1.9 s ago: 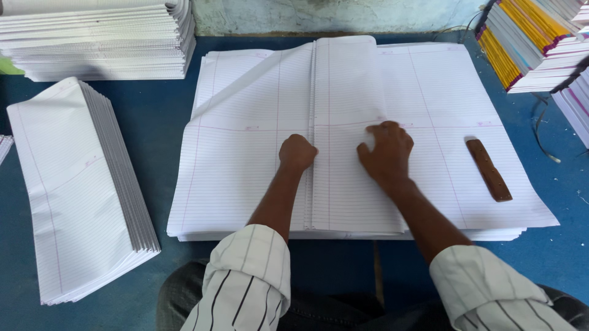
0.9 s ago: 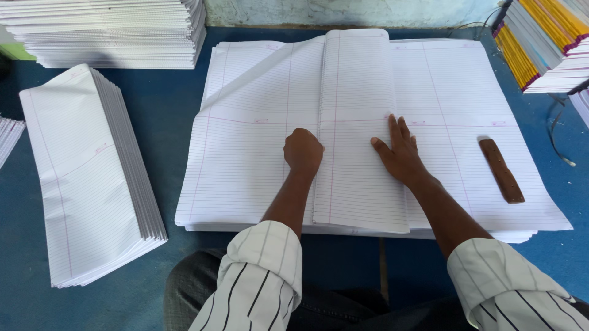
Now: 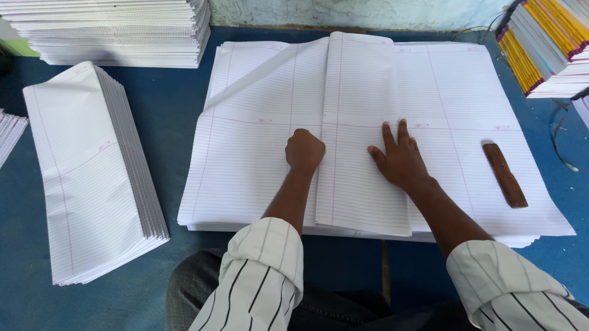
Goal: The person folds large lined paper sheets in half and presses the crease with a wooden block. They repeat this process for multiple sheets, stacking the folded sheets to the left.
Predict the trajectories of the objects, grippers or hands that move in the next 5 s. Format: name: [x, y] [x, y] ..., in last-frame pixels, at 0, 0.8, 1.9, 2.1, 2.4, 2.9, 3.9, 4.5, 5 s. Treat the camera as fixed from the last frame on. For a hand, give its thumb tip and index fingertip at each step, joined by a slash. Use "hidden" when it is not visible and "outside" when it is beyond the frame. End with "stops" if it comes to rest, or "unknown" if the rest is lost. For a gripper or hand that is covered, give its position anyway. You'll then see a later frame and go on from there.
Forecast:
brown wooden block: [505, 175] [505, 175] [499, 168] [477, 152] [423, 126] [400, 148] [401, 125] [398, 96] [393, 74]
left hand: [318, 148]/[313, 147] [333, 147]/[333, 141] [342, 146]/[348, 129] [343, 152]/[344, 132] [353, 167]/[343, 140] [353, 170]/[343, 135] [350, 173]/[341, 127] [353, 158]/[344, 122] [349, 170]/[344, 122]
right hand: [370, 148]/[388, 126] [395, 130]/[393, 119] [488, 176]/[503, 171] [469, 157]/[478, 157] [427, 132]/[422, 117] [397, 159]/[390, 141] [397, 134]/[394, 119] [394, 105]/[392, 92] [392, 84]/[391, 71]

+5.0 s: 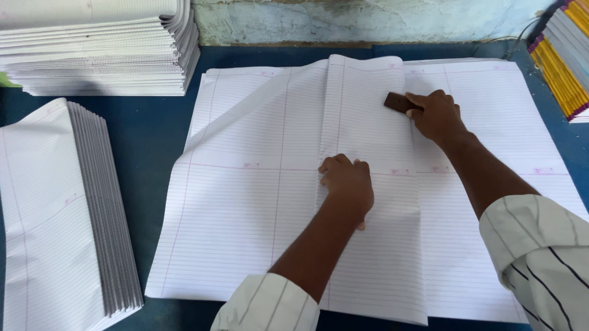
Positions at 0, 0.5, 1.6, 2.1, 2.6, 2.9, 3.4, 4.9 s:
brown wooden block: [410, 108] [406, 86] [406, 96] [410, 126] [414, 153] [418, 172] [427, 211] [435, 322]
left hand: [356, 223]/[351, 162] [354, 233]/[350, 161] [354, 234]/[353, 164] [356, 207]/[352, 163] [358, 210]/[354, 172] [358, 218]/[355, 181] [363, 226]/[357, 181] [357, 216]/[342, 199]
right hand: [408, 112]/[406, 96] [403, 94]/[406, 79] [404, 103]/[409, 86] [405, 129]/[407, 111] [408, 153]/[407, 134] [409, 169]/[407, 149] [416, 206]/[410, 183] [435, 310]/[411, 289]

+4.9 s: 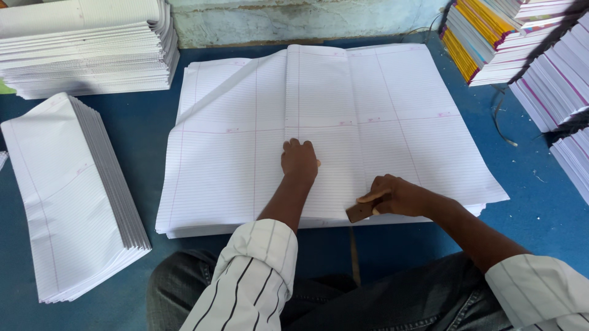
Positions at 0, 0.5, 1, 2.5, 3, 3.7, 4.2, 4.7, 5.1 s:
brown wooden block: [370, 208] [378, 193] [469, 156] [499, 215] stops
folded bundle of lined sheets: [324, 130] [324, 129] [322, 128] [326, 127] [324, 129] [327, 124] [327, 129] [305, 126] [235, 120]
left hand: [318, 163]/[305, 153] [318, 162]/[305, 148] [315, 163]/[302, 148] [313, 168]/[301, 149] [287, 174]/[282, 169] [301, 163]/[281, 164] [303, 171]/[298, 172] [279, 170]/[276, 165] [207, 167]/[208, 162]
right hand: [375, 212]/[359, 203] [381, 196]/[373, 188] [471, 154]/[472, 141] [420, 147]/[425, 136] [360, 170]/[372, 162] [356, 160]/[358, 158] [351, 170]/[359, 165] [327, 169]/[335, 154] [261, 163]/[269, 146]

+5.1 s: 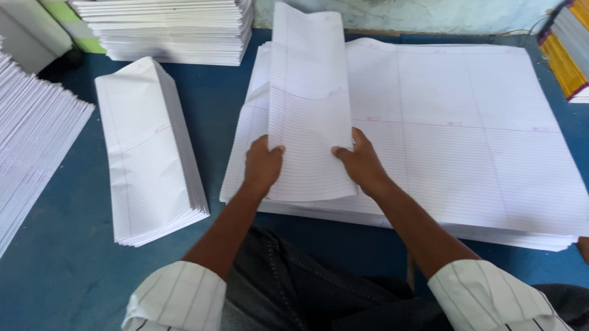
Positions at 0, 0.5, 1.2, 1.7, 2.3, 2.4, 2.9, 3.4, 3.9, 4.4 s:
folded bundle of lined sheets: [310, 103] [211, 105] [136, 140] [145, 147] [148, 147] [149, 146] [151, 147] [150, 157] stops
left hand: [281, 145]/[280, 141] [178, 155]/[179, 151] [112, 187]/[116, 183] [126, 194]/[128, 193] [135, 199]/[120, 191] [136, 198]/[119, 188] [139, 197]/[122, 194] [145, 182]/[111, 168] [241, 158]/[236, 146] [315, 178]/[312, 164]
right hand: [334, 148]/[342, 133] [231, 152]/[238, 131] [163, 185]/[171, 158] [174, 194]/[187, 164] [179, 194]/[189, 164] [178, 192]/[188, 162] [180, 195]/[198, 167] [181, 172]/[192, 160] [267, 145]/[269, 136] [363, 166]/[363, 156]

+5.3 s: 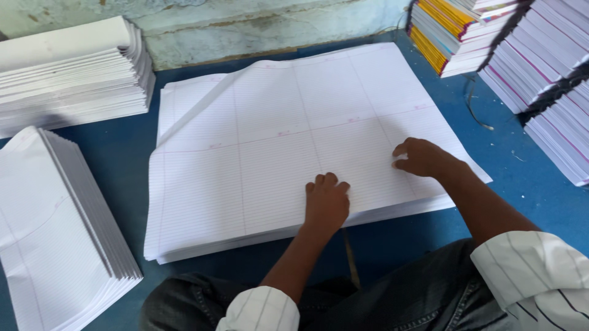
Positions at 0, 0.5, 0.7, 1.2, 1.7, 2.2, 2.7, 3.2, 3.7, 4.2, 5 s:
left hand: [344, 198]/[345, 190] [402, 215]/[395, 197] [402, 213]/[400, 194] [410, 206]/[409, 191] [442, 192]/[437, 192] [446, 181]/[442, 184] [455, 193]/[444, 189] [440, 155]/[432, 153] [427, 143]/[426, 143] [405, 129]/[411, 133] [388, 114]/[394, 122]
right hand: [397, 165]/[396, 157] [434, 157]/[442, 149] [460, 156]/[466, 156] [467, 158]/[477, 163] [480, 143]/[479, 158] [499, 133]/[493, 150] [475, 165]/[476, 175] [479, 180]/[489, 186] [468, 181]/[477, 190] [463, 198]/[468, 195] [472, 196]/[474, 195]

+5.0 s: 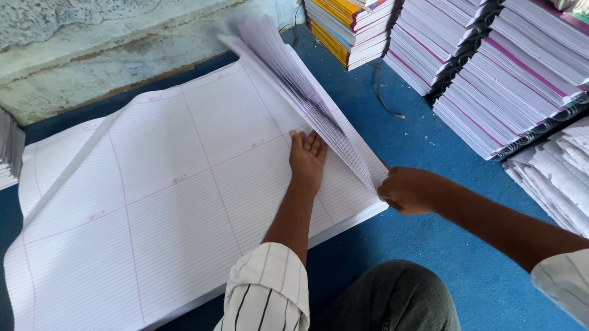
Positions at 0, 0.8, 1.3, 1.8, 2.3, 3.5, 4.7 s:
left hand: [290, 131]/[304, 134] [323, 124]/[303, 126] [325, 133]/[292, 119] [327, 126]/[321, 127] [329, 128]/[325, 125] [327, 141]/[299, 117] [328, 133]/[331, 138]

